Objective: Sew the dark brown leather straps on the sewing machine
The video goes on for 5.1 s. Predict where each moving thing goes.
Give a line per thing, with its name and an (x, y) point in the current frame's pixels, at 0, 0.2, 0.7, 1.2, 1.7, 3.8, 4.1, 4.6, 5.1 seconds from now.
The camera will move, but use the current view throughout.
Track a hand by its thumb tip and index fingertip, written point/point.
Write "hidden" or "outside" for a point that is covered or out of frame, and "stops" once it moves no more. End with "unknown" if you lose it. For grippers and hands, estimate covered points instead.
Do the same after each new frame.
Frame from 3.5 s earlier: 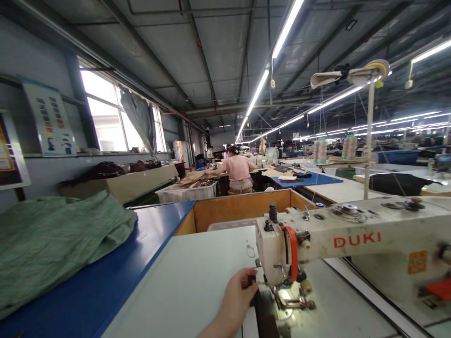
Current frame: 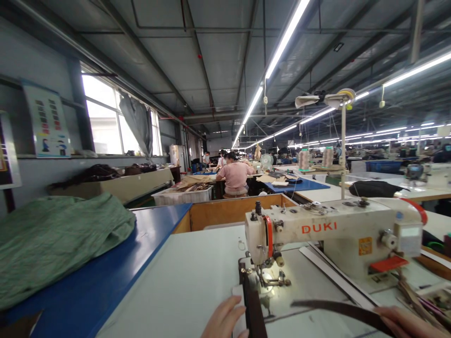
dark brown zipper panel: hidden (247, 307) (247, 307) outside (237, 304) (233, 305) (235, 303) outside (237, 309)
brown leather strap with white backing: hidden hidden hidden outside outside (260, 334) outside outside outside

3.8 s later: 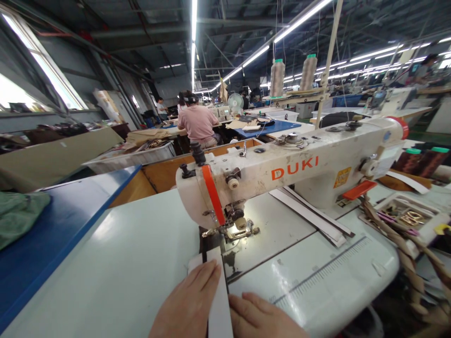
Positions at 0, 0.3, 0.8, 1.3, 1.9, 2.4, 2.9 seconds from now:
dark brown zipper panel: (200, 261) (202, 259) (210, 330) (204, 264) (208, 248) (220, 324) (218, 331)
brown leather strap with white backing: (220, 300) (220, 312) (221, 326) (220, 333) (232, 302) (233, 303) (234, 306)
left hand: (200, 296)/(222, 271) (200, 291)/(223, 273) (209, 293)/(224, 273) (207, 297)/(224, 275) (217, 270)/(232, 250) (218, 263)/(232, 249) (221, 260)/(231, 246)
right hand: outside/(217, 327) (224, 319)/(225, 307) (228, 309)/(232, 310) (221, 319)/(231, 321) (230, 282)/(240, 287) (229, 276)/(239, 280) (230, 276)/(238, 278)

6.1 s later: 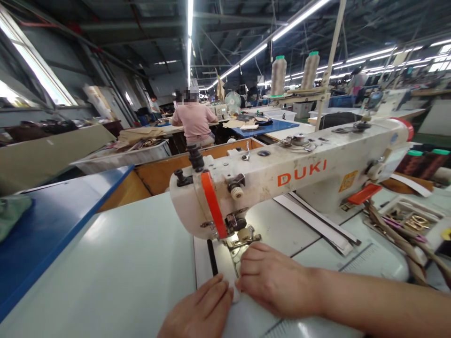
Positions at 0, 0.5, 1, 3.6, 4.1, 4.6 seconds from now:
dark brown zipper panel: (208, 263) (201, 243) (181, 257) (183, 293) hidden hidden
brown leather strap with white backing: (225, 266) (221, 248) (197, 258) (199, 298) hidden hidden
brown leather strap with white backing: (314, 221) (314, 221) (314, 221) (300, 206) (316, 263) outside
left hand: (219, 309)/(233, 298) (215, 260)/(224, 252) (190, 318)/(209, 298) (165, 263)/(162, 250) unknown
right hand: (244, 292)/(249, 295) (235, 266)/(236, 267) (242, 271)/(237, 277) (322, 217)/(313, 222) (337, 275)/(333, 275) outside

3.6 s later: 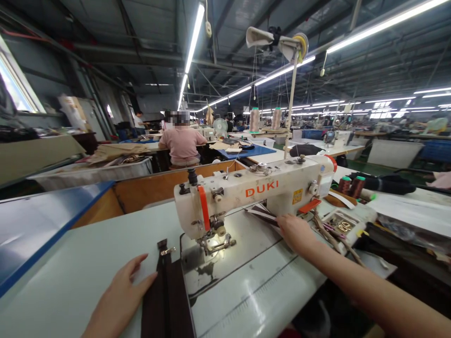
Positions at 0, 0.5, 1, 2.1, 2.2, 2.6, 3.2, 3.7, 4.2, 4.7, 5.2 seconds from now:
dark brown zipper panel: (165, 296) hidden hidden outside outside (181, 282) (182, 281) (181, 281) (180, 283) (179, 283) (188, 271)
brown leather strap with white backing: (268, 217) (272, 256) (169, 332) outside outside (196, 324) (200, 306) (201, 304) (200, 310) (200, 312) (200, 326)
right hand: (282, 224)/(276, 229) (282, 258)/(284, 262) (203, 334)/(193, 326) outside/(185, 317) outside/(194, 323) outside/(198, 331) (201, 337)/(196, 323) (202, 334)/(196, 326) outside/(194, 334) outside/(200, 337) (206, 316)/(209, 315)

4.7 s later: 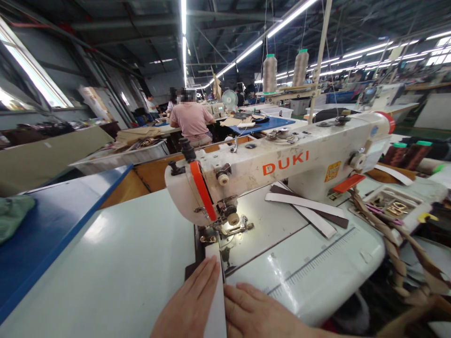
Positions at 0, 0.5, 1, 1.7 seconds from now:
dark brown zipper panel: (192, 269) (201, 256) (198, 246) (199, 243)
brown leather strap with white backing: (216, 299) (218, 314) (222, 301) (224, 297)
left hand: (199, 300)/(224, 268) (199, 292)/(222, 269) (206, 269)/(223, 248) (214, 263)/(225, 246)
right hand: (218, 337)/(219, 320) (223, 305)/(226, 304) (221, 279)/(231, 280) (224, 273)/(234, 276)

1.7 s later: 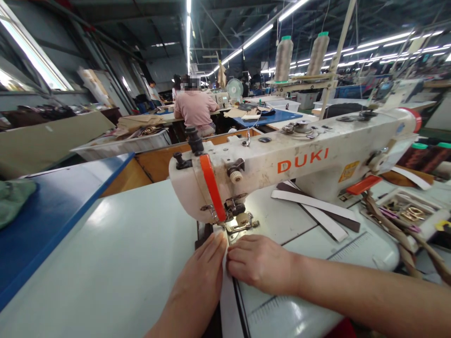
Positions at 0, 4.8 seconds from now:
brown leather strap with white backing: (228, 296) (225, 250)
left hand: (218, 261)/(230, 243) (215, 287)/(229, 277)
right hand: (228, 271)/(238, 274) (241, 274)/(245, 277)

